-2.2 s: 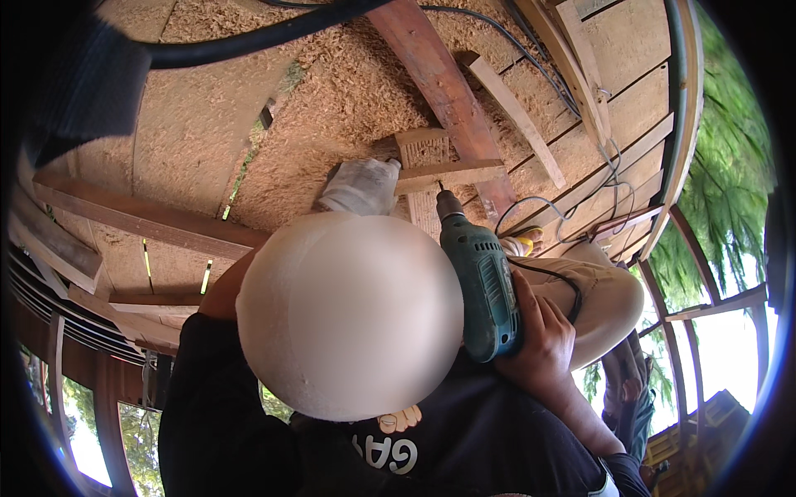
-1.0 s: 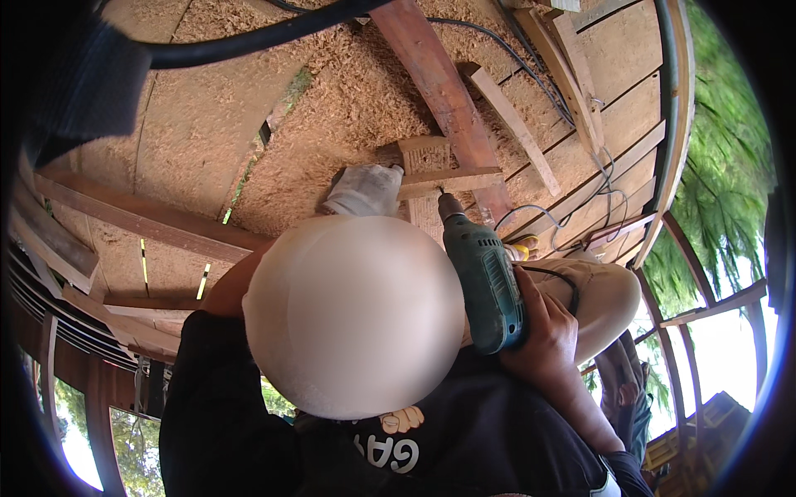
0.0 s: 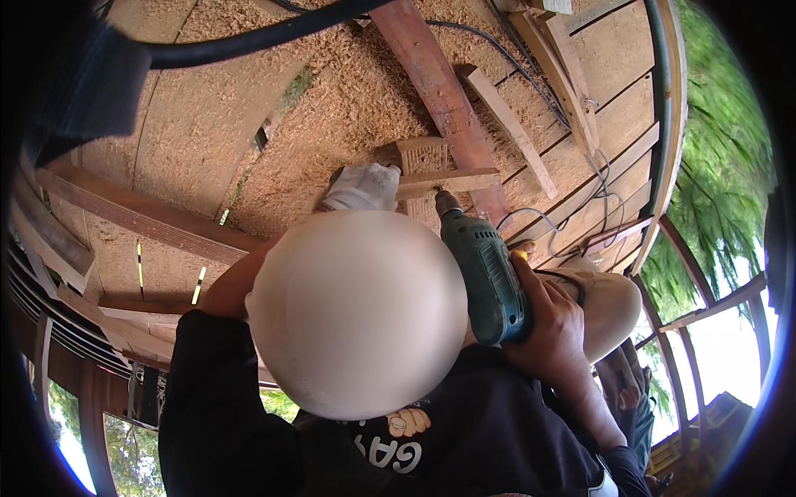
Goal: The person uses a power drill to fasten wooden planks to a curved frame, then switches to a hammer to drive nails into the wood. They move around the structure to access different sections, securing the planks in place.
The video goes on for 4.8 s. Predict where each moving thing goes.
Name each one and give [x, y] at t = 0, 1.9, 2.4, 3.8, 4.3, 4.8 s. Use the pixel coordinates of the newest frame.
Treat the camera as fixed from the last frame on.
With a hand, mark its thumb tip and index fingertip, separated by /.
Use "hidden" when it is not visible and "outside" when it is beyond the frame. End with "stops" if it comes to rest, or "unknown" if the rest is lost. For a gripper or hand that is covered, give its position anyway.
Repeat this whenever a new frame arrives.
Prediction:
teal corded power drill: [484, 271] [478, 287] [473, 286] [478, 290] [475, 286] [470, 286]
right hand: [497, 326]/[516, 252] [496, 335]/[517, 281] [489, 344]/[508, 285] [481, 346]/[507, 281] [489, 340]/[504, 276] [491, 337]/[503, 276]

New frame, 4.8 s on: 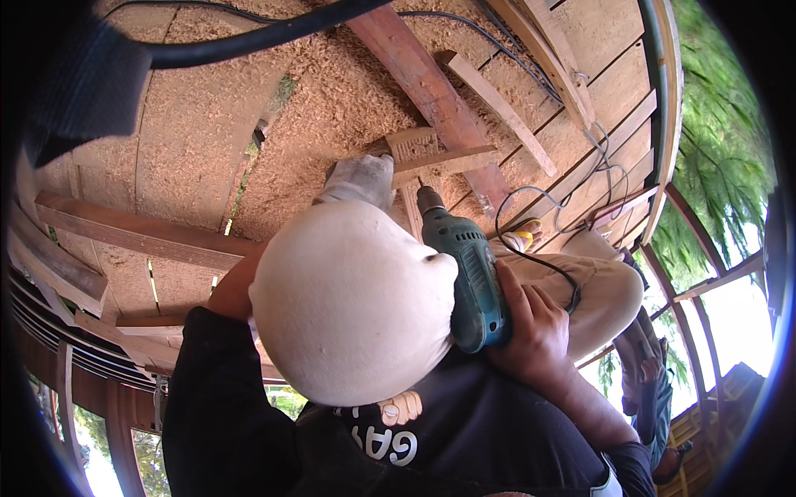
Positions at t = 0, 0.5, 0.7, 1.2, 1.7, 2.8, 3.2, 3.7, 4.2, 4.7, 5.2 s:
teal corded power drill: [470, 273] [475, 268] [468, 270] [471, 267] [474, 263] [474, 265] [467, 271] [468, 282] [565, 316] [641, 243] [579, 207]
short wooden batten with drilled holes: [439, 163] [438, 163] [438, 165] [440, 165] [439, 164] [439, 160] [437, 157] [432, 150] [411, 136] [498, 99] [469, 66]
left hand: [387, 193]/[376, 174] [388, 192]/[376, 174] [390, 194]/[377, 175] [391, 192]/[379, 172] [389, 192]/[377, 175] [382, 181]/[378, 167] [382, 182]/[375, 160] [381, 173]/[370, 155] [376, 166]/[358, 141] [460, 118]/[462, 72] [433, 68]/[461, 46]
right hand: [496, 322]/[501, 262] [497, 320]/[502, 255] [496, 320]/[502, 255] [499, 317]/[502, 252] [496, 317]/[503, 247] [490, 312]/[497, 241] [490, 323]/[495, 252] [489, 310]/[496, 259] [565, 330]/[595, 295] [627, 270]/[646, 245] [560, 219]/[560, 199]

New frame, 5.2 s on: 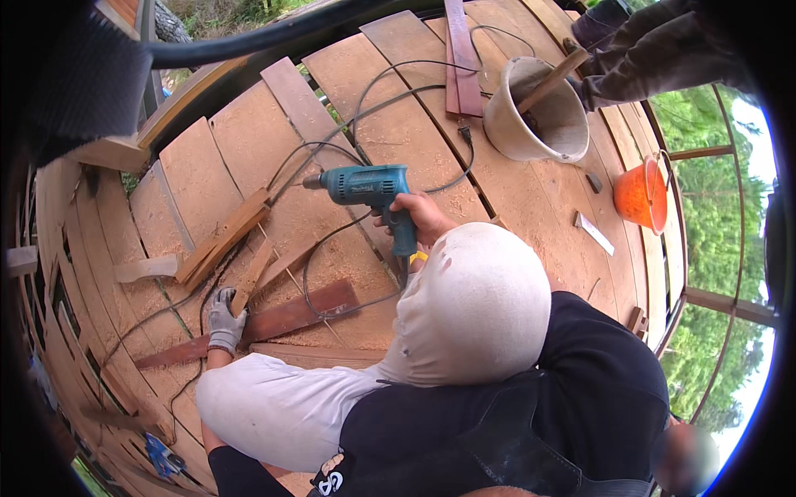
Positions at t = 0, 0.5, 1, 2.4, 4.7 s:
teal corded power drill: [367, 189] [385, 187] [385, 193] [426, 172] hidden
short wooden batten with drilled holes: [251, 278] [253, 258] [235, 237] [189, 311] outside
bundle of short wooden battens: [224, 239] [224, 239] [243, 227] [193, 307] outside
left hand: [244, 309]/[232, 289] [240, 299]/[229, 277] [223, 276]/[205, 237] [194, 364]/[170, 345] outside
right hand: [395, 206]/[379, 198] [417, 195]/[404, 206] [410, 211]/[421, 205] [474, 248]/[483, 239] unknown

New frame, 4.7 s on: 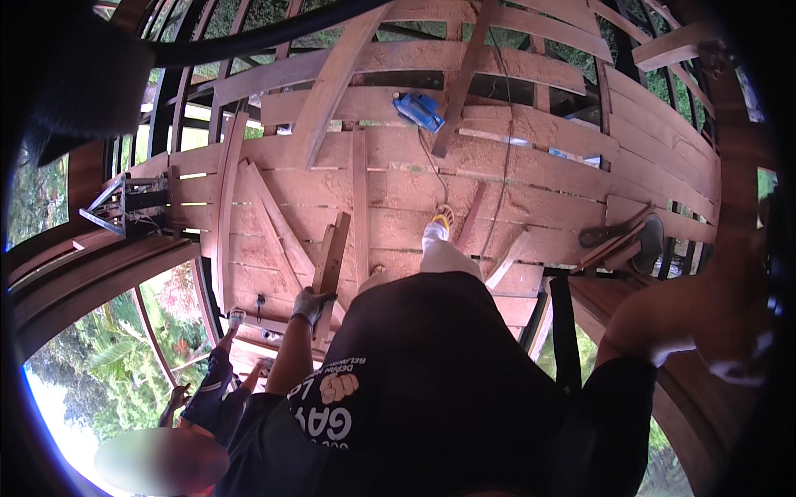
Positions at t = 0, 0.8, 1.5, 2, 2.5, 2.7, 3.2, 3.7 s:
short wooden batten with drilled holes: [326, 263] [365, 195] [355, 141] outside hidden hidden hidden hidden
bundle of short wooden battens: [330, 273] [369, 201] [357, 148] outside outside outside outside hidden
left hand: [332, 298]/[321, 294] [371, 222]/[357, 222] [368, 166]/[355, 176] [377, 1]/[362, 9] outside/[382, 11] outside outside unknown
right hand: [746, 258]/[751, 223] [669, 104]/[670, 95] [569, 160]/[567, 164] [551, 58]/[552, 63] [542, 4]/[542, 6] outside outside outside

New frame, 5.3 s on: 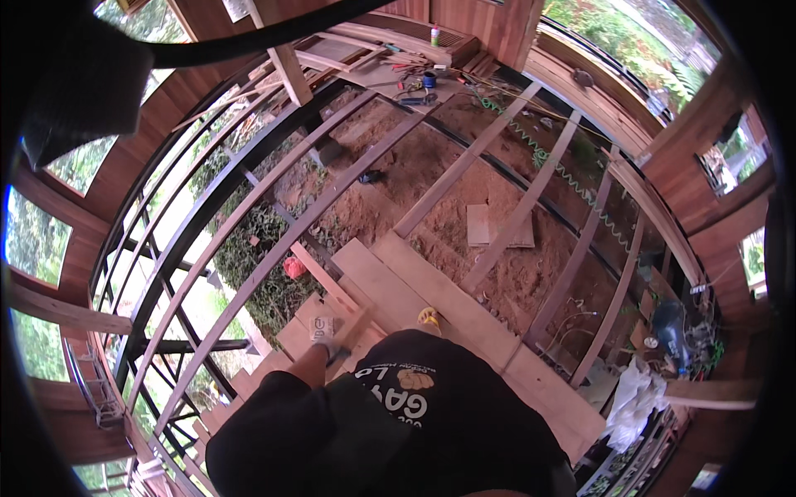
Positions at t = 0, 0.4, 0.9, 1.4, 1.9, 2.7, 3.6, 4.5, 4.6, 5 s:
short wooden batten with drilled holes: hidden [372, 210] [354, 153] [341, 111] [342, 61] [345, 16] [362, 32] [369, 45] stops
bundle of short wooden battens: [350, 333] [371, 229] [373, 269] [345, 118] [349, 37] [342, 24] [347, 38] [345, 47] stops
left hand: [349, 349]/[337, 345] [382, 243]/[367, 247] [387, 273]/[379, 287] [354, 121]/[345, 129] [354, 34]/[354, 40] [342, 21]/[339, 25] [350, 35]/[349, 39] [362, 46]/[361, 41] stops
right hand: [502, 396]/[503, 397] [557, 308]/[555, 311] [526, 142]/[525, 145] [485, 135]/[487, 139] [405, 51]/[407, 56] [340, 15]/[343, 21] [360, 31]/[363, 36] [375, 45]/[375, 45] [375, 45]/[375, 45] [380, 34]/[381, 34]

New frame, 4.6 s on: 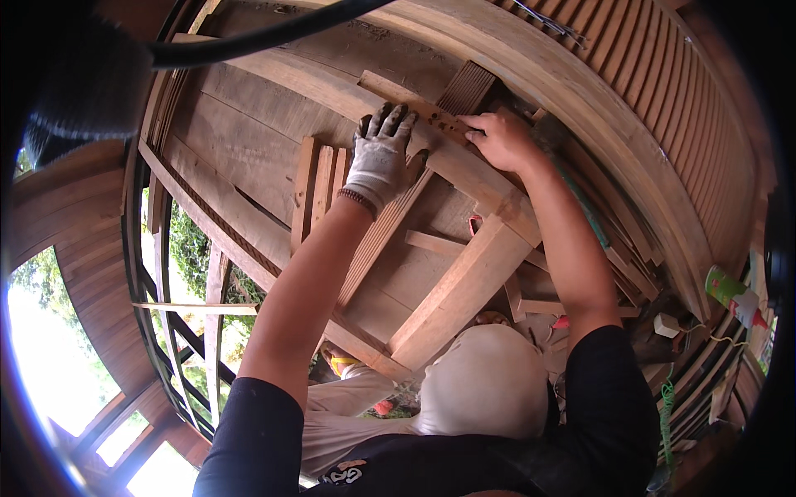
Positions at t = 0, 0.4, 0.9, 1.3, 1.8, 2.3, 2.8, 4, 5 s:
short wooden batten with drilled holes: [435, 118] [450, 131] [449, 129] [450, 129] [450, 128] [443, 121] [453, 126] stops
hammer with teal handle: [562, 178] [562, 178] [562, 178] [562, 178] [562, 178] [562, 178] [562, 178] [495, 128] [565, 107]
metal nail: hidden hidden hidden hidden [564, 22] [459, 125] [439, 112] stops
left hand: [420, 154]/[409, 112] [423, 153]/[417, 110] [427, 154]/[435, 104] [430, 151]/[440, 105] [434, 149]/[437, 103] [436, 149]/[437, 106] [440, 149]/[439, 106] stops
right hand: [468, 133]/[462, 119] [514, 98]/[511, 91] [547, 20]/[547, 12] [551, 20]/[553, 12] [566, 33]/[566, 24] [469, 125]/[467, 121] [528, 137]/[528, 116] [492, 150]/[513, 135] [526, 135]/[544, 131]

